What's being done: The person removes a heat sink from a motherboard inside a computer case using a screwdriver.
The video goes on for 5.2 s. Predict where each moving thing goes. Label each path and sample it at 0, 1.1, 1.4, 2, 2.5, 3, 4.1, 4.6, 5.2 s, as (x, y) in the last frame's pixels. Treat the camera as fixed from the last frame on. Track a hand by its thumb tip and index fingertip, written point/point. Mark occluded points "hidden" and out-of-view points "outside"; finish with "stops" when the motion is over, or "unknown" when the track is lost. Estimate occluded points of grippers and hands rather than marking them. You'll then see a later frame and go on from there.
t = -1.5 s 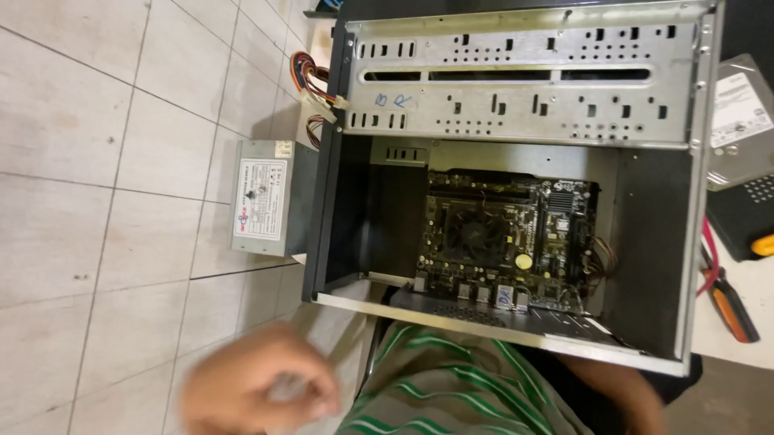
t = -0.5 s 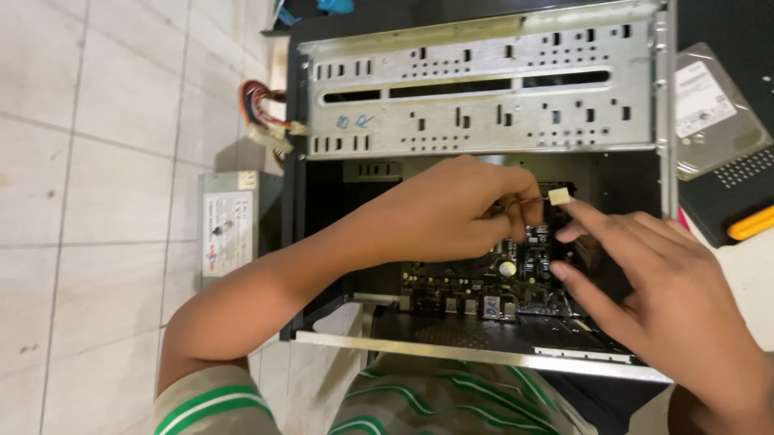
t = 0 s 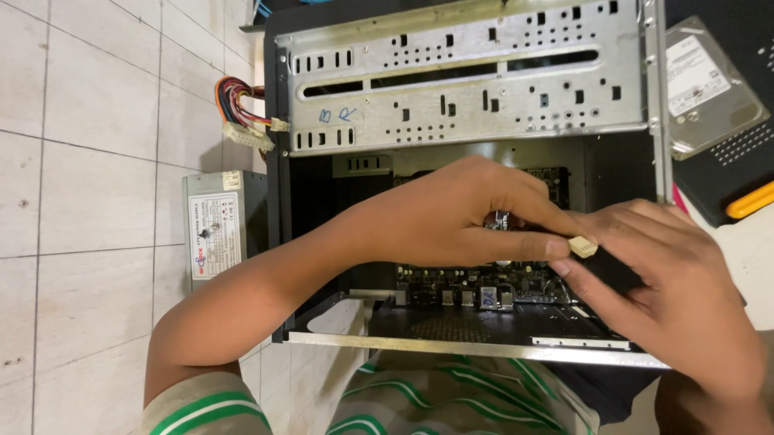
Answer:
fan cable with small white connector: (583, 247) (519, 248) hidden hidden hidden hidden hidden hidden hidden
left hand: (562, 254)/(599, 240) (508, 254)/(508, 237) (504, 242)/(527, 220) (464, 233)/(493, 224) (446, 234)/(470, 238) (484, 240)/(504, 244) (453, 218)/(485, 224) (506, 209)/(493, 222) (461, 215)/(489, 222)
right hand: (561, 265)/(561, 234) (584, 255)/(603, 169) (579, 262)/(590, 182) (583, 267)/(583, 200) (589, 266)/(581, 205) (598, 265)/(587, 208) (627, 264)/(589, 213) (622, 275)/(591, 213) (616, 275)/(587, 212)

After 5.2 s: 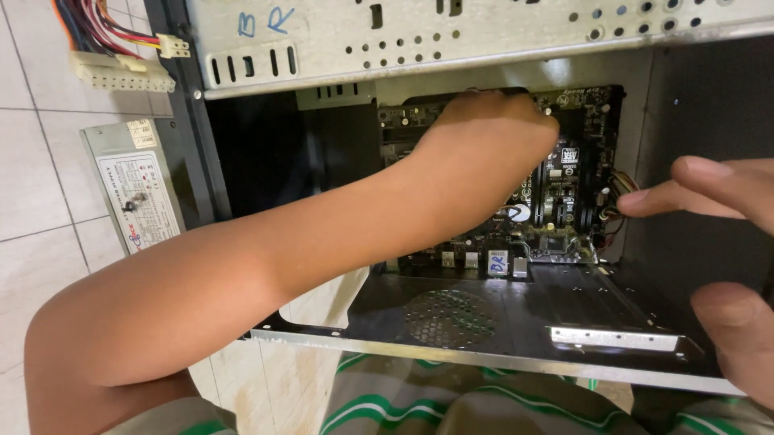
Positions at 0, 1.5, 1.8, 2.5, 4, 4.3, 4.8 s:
black and orange screwdriver: hidden hidden hidden outside outside (768, 205) (768, 205)
left hand: (470, 154)/(507, 164) (689, 309)/(652, 265) (490, 226)/(469, 269) (428, 241)/(381, 250) (449, 251)/(461, 92) (482, 253)/(453, 109) (470, 201)/(447, 123)

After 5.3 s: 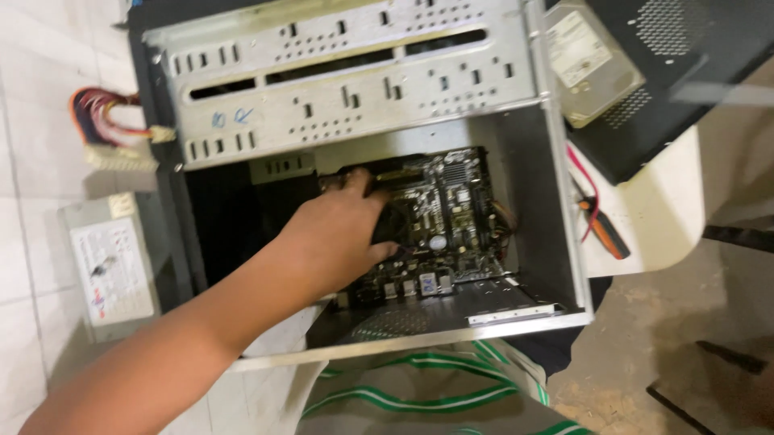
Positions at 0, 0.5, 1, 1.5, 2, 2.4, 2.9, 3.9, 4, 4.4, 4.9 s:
yellow-handled screwdriver: (573, 167) (462, 191) (451, 182) (448, 184) (450, 185) (447, 189) (437, 190) (418, 193) (417, 196) (417, 205) (403, 204)
left hand: (393, 244)/(379, 196) (380, 254)/(377, 203) (367, 256)/(378, 204) (369, 257)/(376, 204) (368, 258)/(375, 206) (366, 259)/(378, 204) (379, 258)/(377, 207) stops
right hand: (637, 177)/(643, 181) (448, 210)/(438, 214) (438, 195)/(424, 200) (434, 198)/(423, 205) (439, 198)/(428, 205) (434, 204)/(422, 207) (447, 223)/(437, 227) (424, 224)/(370, 196) (393, 221)/(364, 173) (411, 206)/(398, 173) (402, 203)/(386, 185)

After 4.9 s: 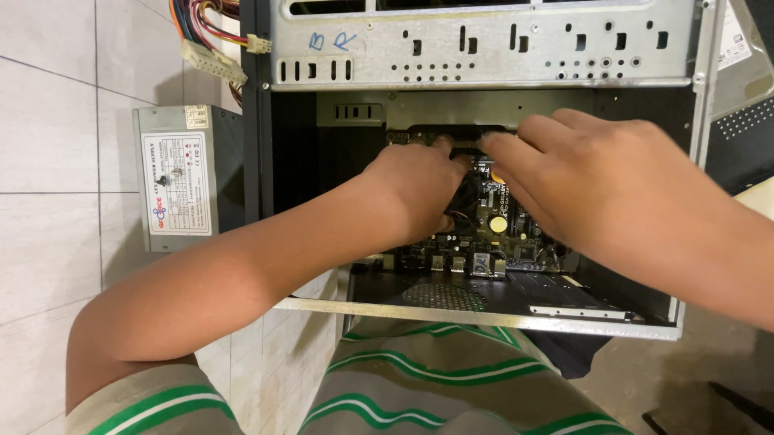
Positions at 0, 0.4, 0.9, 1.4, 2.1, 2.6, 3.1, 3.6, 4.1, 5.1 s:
yellow-handled screwdriver: (498, 176) (517, 178) (522, 175) (528, 172) (556, 170) (630, 214) outside hidden hidden hidden
left hand: (452, 226)/(464, 161) (451, 228)/(461, 164) (454, 229)/(462, 165) (464, 153)/(504, 144) (496, 164)/(493, 161) (495, 181)/(508, 160) (504, 155)/(509, 155) (505, 156)/(512, 166) (500, 179)/(518, 171) (508, 161)/(503, 179)
right hand: (519, 173)/(505, 149) (517, 174)/(544, 151) (526, 170)/(541, 168) (556, 177)/(518, 133) (553, 190)/(552, 149) (629, 225)/(613, 191) (768, 163)/outside (668, 172)/(666, 179) (610, 220)/(627, 231) (591, 190)/(609, 218)

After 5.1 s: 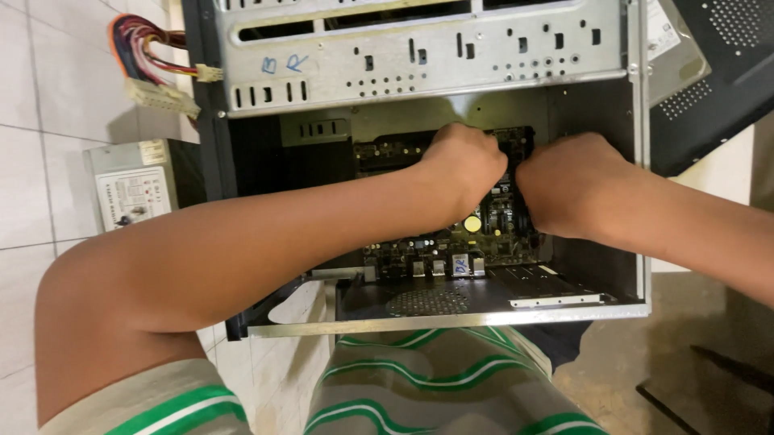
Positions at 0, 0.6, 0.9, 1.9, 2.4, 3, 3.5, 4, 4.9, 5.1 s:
left hand: (464, 168)/(462, 185) (463, 175)/(468, 187) (469, 162)/(470, 180) (471, 163)/(472, 184) (476, 161)/(478, 183) (469, 181)/(470, 198) (470, 174)/(474, 189) (463, 179)/(470, 193) (469, 185)/(468, 193) (469, 166)/(477, 173)
right hand: (542, 188)/(561, 212) (547, 205)/(558, 224) (536, 195)/(550, 217) (538, 205)/(548, 223) (533, 208)/(545, 229) (563, 213)/(555, 237) (540, 223)/(554, 251) (540, 226)/(553, 257) (524, 210)/(558, 218) (554, 187)/(543, 206)

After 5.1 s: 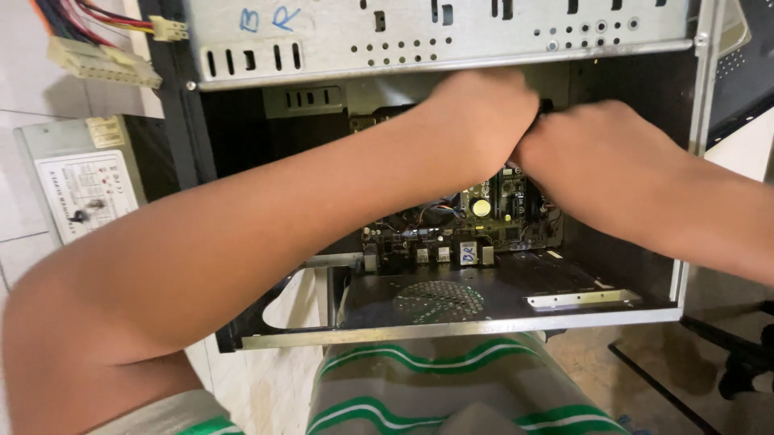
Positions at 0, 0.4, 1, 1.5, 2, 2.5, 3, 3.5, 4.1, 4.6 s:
left hand: (484, 137)/(491, 146) (486, 127)/(500, 125) (486, 120)/(507, 96) (488, 125)/(502, 106) (489, 128)/(496, 117) (490, 129)/(491, 126) (486, 133)/(484, 132) (490, 140)/(492, 137) (481, 141)/(497, 123) (483, 146)/(505, 118)
right hand: (580, 164)/(565, 185) (530, 148)/(538, 161) (513, 158)/(537, 161) (523, 154)/(540, 164) (520, 159)/(535, 165) (559, 155)/(550, 172) (533, 163)/(544, 177) (569, 165)/(558, 182) (564, 166)/(562, 186) (575, 167)/(558, 184)

